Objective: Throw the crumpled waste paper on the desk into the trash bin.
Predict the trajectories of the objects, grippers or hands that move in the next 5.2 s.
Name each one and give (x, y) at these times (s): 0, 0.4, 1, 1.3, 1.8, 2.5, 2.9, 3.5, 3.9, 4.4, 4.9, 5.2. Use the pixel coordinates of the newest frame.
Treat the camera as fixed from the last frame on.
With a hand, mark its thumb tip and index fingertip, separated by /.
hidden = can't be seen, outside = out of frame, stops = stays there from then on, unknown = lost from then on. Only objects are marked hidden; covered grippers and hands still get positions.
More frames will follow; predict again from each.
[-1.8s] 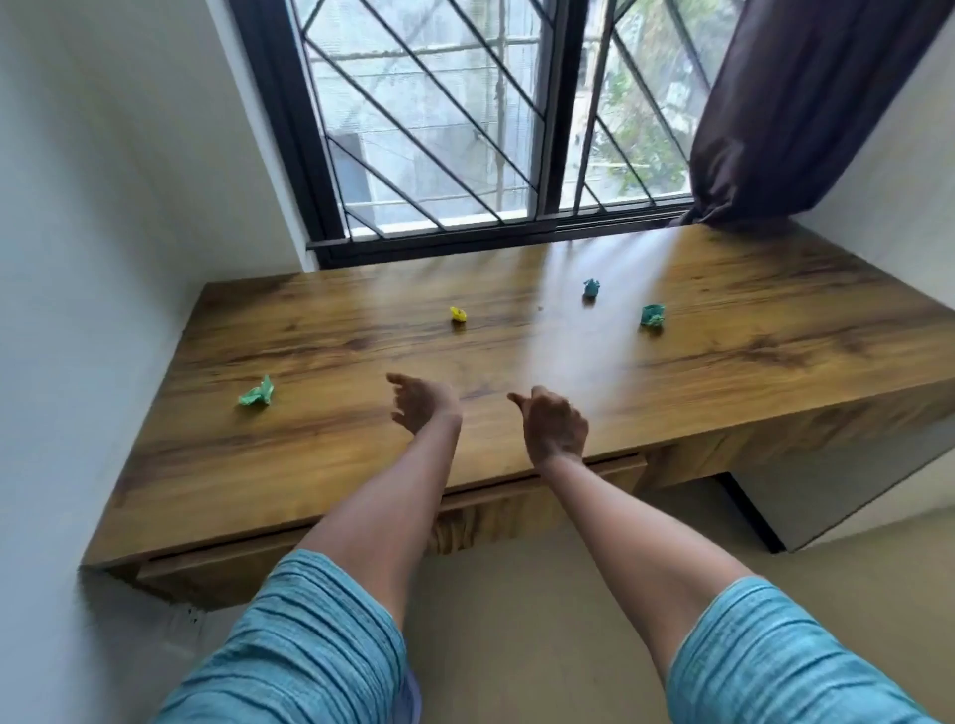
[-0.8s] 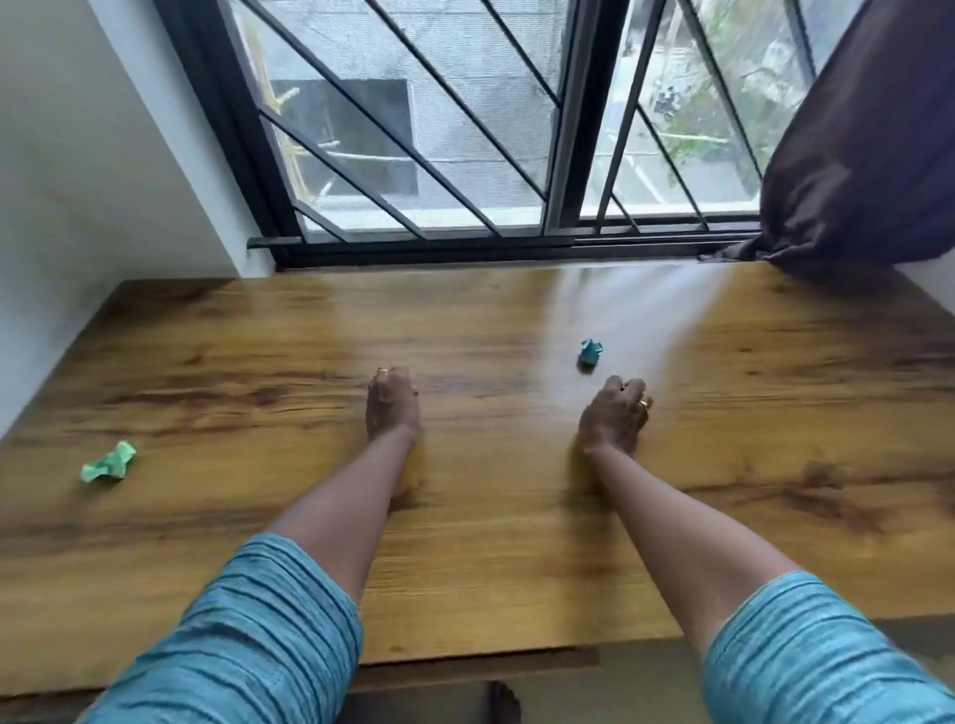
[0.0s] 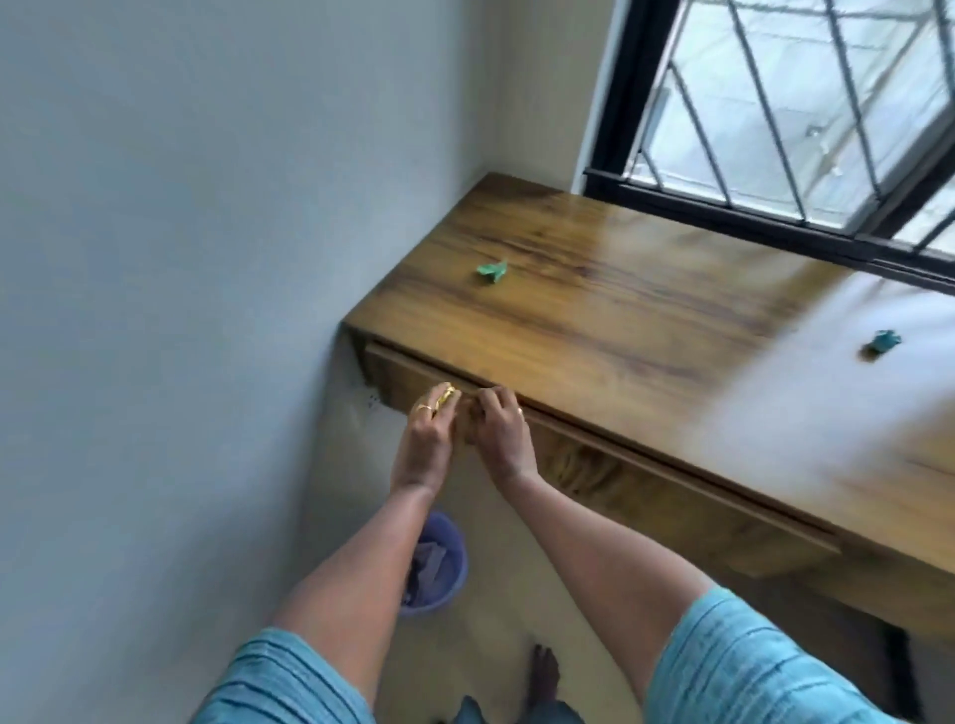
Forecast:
yellow crumpled paper: (446, 396) (387, 561) (401, 575) (386, 556) stops
teal crumpled paper: hidden hidden (428, 563) (410, 575) hidden hidden hidden hidden hidden hidden hidden hidden
light green crumpled paper: (492, 270) (492, 270) (492, 270) (492, 270) (492, 270) (492, 270) (511, 259) (734, 270) (708, 284) (563, 317) (385, 424) (390, 520)
blue crumpled paper: (883, 343) (883, 343) (883, 343) (883, 343) (883, 343) (883, 343) (883, 343) hidden hidden hidden hidden (419, 508)
left hand: (447, 443)/(455, 409) (392, 561)/(392, 564) (413, 585)/(403, 572) (410, 598)/(406, 589) (376, 523)/(383, 510) (463, 294)/(443, 262) (514, 260)/(502, 255) (738, 269)/(733, 257) (705, 282)/(712, 266) (554, 337)/(561, 323) (385, 448)/(386, 430) (386, 524)/(388, 517)
right hand: (472, 410)/(473, 407) (418, 527)/(419, 543) (441, 564)/(431, 555) (446, 571)/(442, 565) (416, 506)/(410, 498) (560, 338)/(555, 328) (665, 303)/(660, 288) (889, 334)/(881, 317) (843, 319)/(833, 320) (632, 332)/(615, 331) (439, 440)/(426, 442) (419, 504)/(416, 507)

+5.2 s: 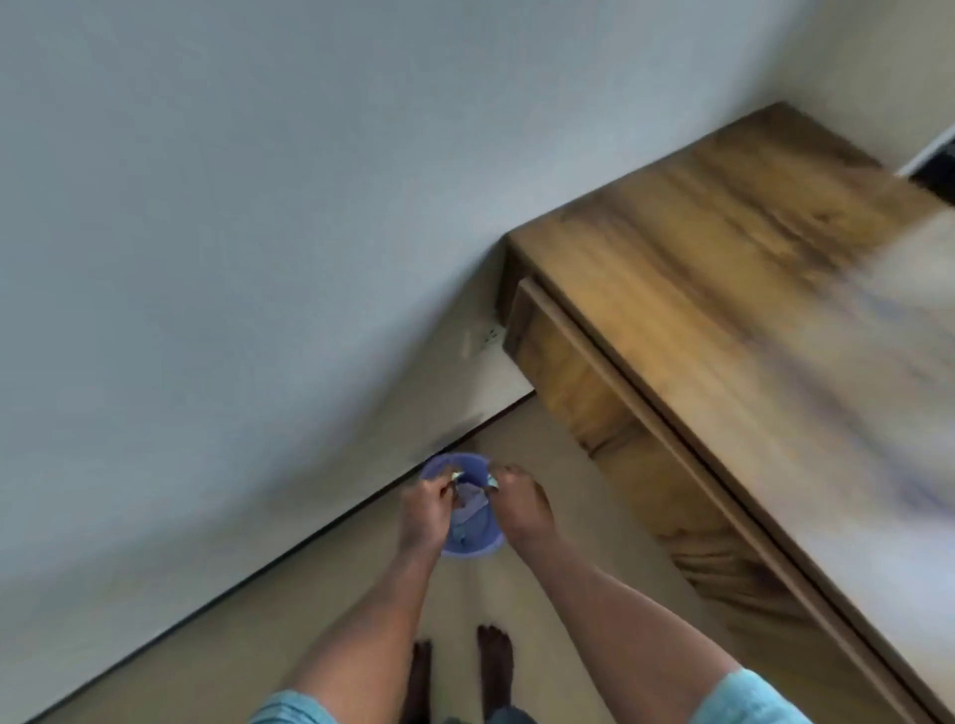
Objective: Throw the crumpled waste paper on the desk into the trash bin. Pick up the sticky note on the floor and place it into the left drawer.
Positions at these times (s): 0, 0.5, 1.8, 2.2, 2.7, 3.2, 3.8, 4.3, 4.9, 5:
light green crumpled paper: (455, 476) (456, 496) hidden hidden hidden hidden hidden hidden hidden hidden
yellow sticky note pad: outside outside outside outside outside outside outside (387, 653) (756, 473) (826, 443)
blue sticky note pad: hidden outside outside outside outside outside outside (286, 709) (588, 448) (661, 402)
left hand: (449, 481)/(454, 472) (465, 506)/(453, 492) outside outside outside outside outside outside (559, 489)/(526, 442) (627, 445)/(602, 392)
right hand: (494, 480)/(488, 478) (489, 497)/(488, 473) outside outside outside outside outside/(223, 719) (388, 677)/(389, 651) (774, 501)/(770, 472) (844, 476)/(835, 448)

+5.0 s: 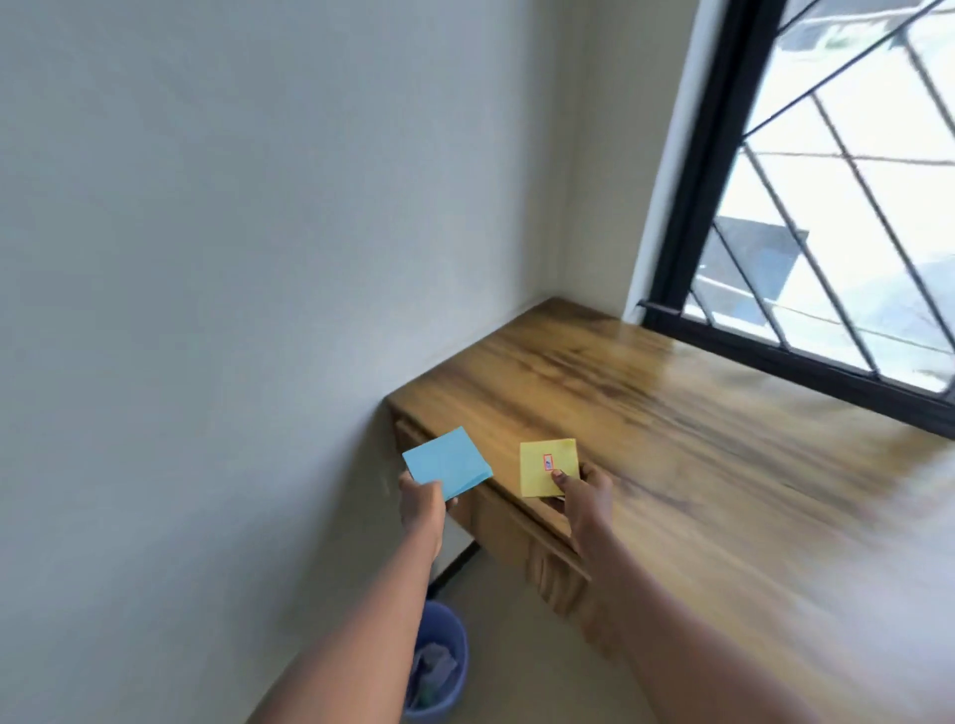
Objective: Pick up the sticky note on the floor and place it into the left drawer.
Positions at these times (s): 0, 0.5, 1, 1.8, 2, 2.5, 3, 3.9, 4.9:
yellow sticky note pad: (549, 467) (587, 437) (580, 429) hidden hidden hidden hidden hidden hidden
blue sticky note pad: (448, 464) (514, 409) stops
left hand: (433, 491)/(423, 470) (501, 420)/(486, 408) (491, 435)/(474, 420) outside outside unknown
right hand: (554, 480)/(557, 470) (594, 438)/(609, 431) (578, 445)/(582, 431) outside outside outside outside outside outside

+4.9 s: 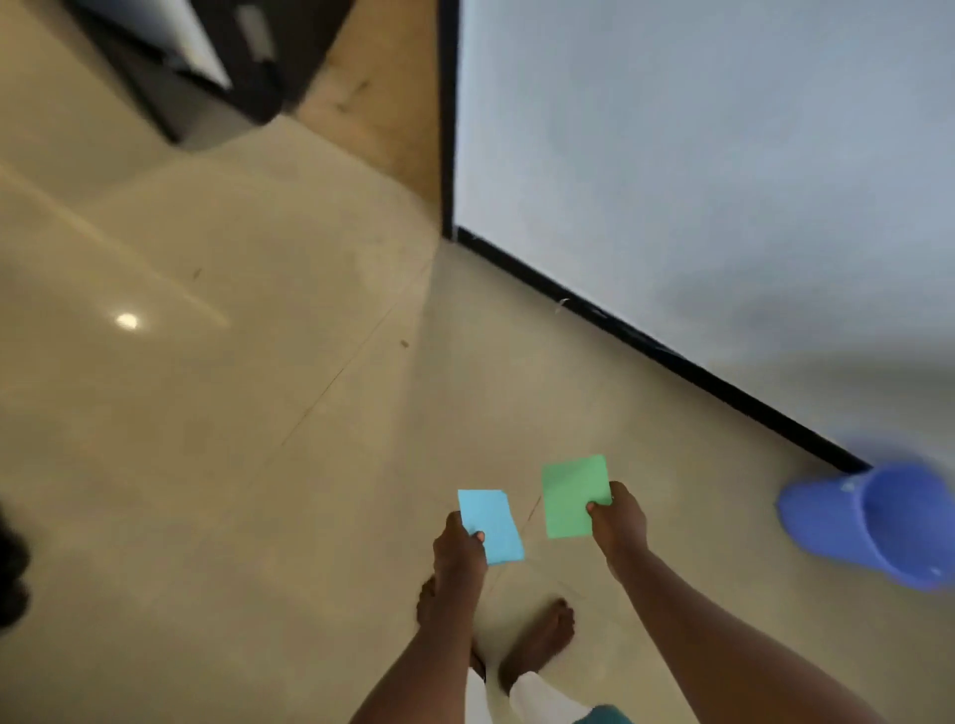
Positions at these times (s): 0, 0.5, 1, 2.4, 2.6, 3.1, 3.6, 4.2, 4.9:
green sticky note pad: (576, 496) outside outside hidden hidden hidden hidden hidden hidden
blue sticky note pad: (491, 525) (838, 584) outside outside stops
left hand: (475, 540)/(466, 531) (838, 598)/(811, 562) outside outside outside outside outside outside outside
right hand: (597, 511)/(596, 501) outside outside unknown

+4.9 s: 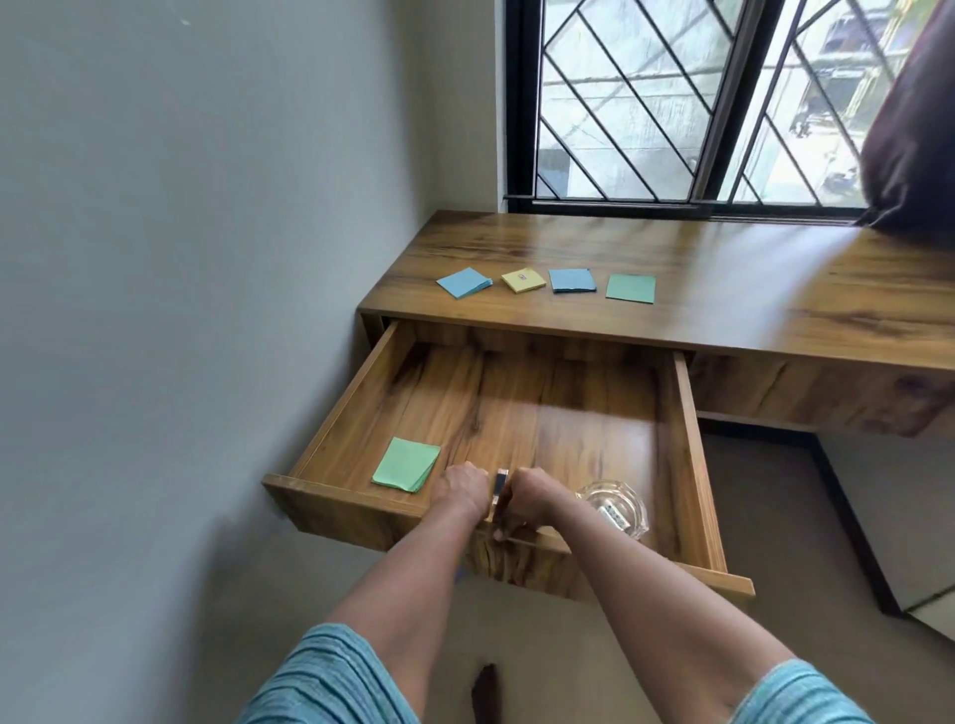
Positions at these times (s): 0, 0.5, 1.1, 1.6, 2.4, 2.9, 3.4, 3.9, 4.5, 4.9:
green sticky note pad: (630, 288) (630, 288) (630, 288) (636, 290) (620, 409) (622, 458) stops
blue sticky note pad: (571, 279) (571, 279) (571, 279) (577, 287) (554, 403) (563, 453) (558, 445) stops
wooden desk drawer: (500, 552) (522, 564) stops
left hand: (475, 493)/(471, 490) (493, 454)/(489, 456) (562, 288)/(554, 280) (577, 294)/(561, 270) (544, 380)/(555, 372) (570, 472)/(568, 414) (554, 459)/(554, 418) (502, 368)/(511, 354) (472, 295)/(442, 272) (472, 297)/(433, 276)
right hand: (494, 538)/(500, 518) (553, 452)/(558, 450) (634, 291)/(649, 299) (623, 296)/(667, 299) (637, 417)/(652, 380) (644, 468)/(666, 436) (629, 463)/(621, 437) (585, 377)/(581, 378) (503, 290)/(537, 277) (499, 302)/(531, 268)

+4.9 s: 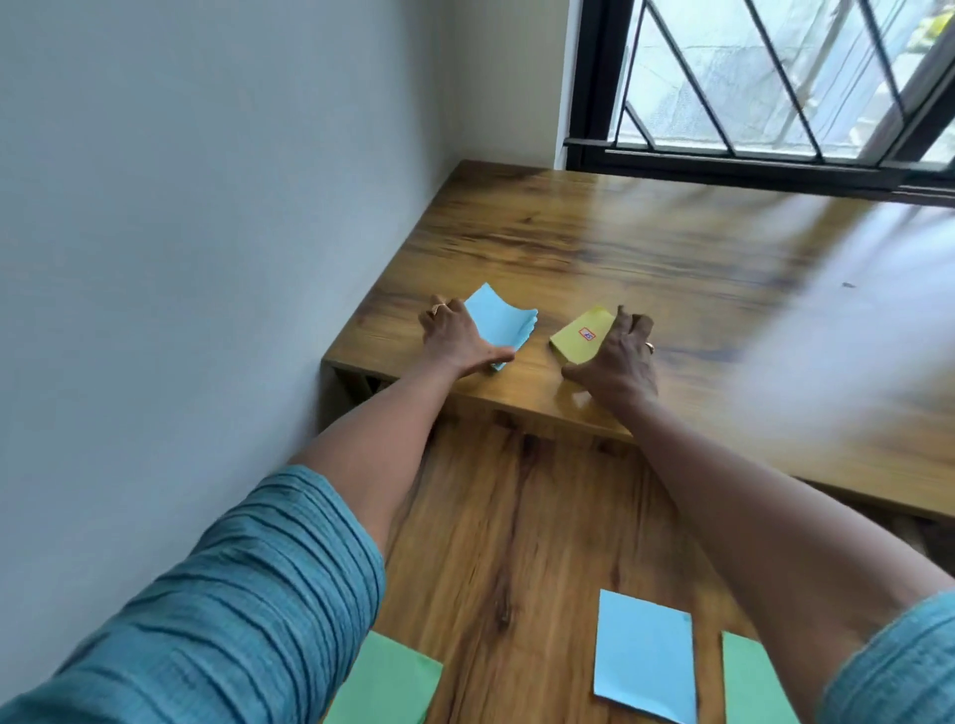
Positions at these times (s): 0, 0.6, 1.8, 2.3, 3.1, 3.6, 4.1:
yellow sticky note pad: (583, 336) (513, 576) (513, 652) (513, 652) (513, 652) hidden hidden
blue sticky note pad: (498, 322) (436, 540) (415, 611) (415, 611) (415, 611) hidden hidden
wooden desk drawer: (537, 597) (537, 597) (537, 597) outside (567, 631) (586, 534) (596, 479)
left hand: (515, 352)/(451, 304) (470, 578)/(385, 528) outside/(270, 713) outside (474, 644)/(467, 628) (517, 514)/(516, 507) (571, 417)/(543, 445)
right hand: (562, 370)/(622, 307) (508, 632)/(535, 524) outside outside outside (751, 614)/(837, 626) (717, 493)/(812, 538)

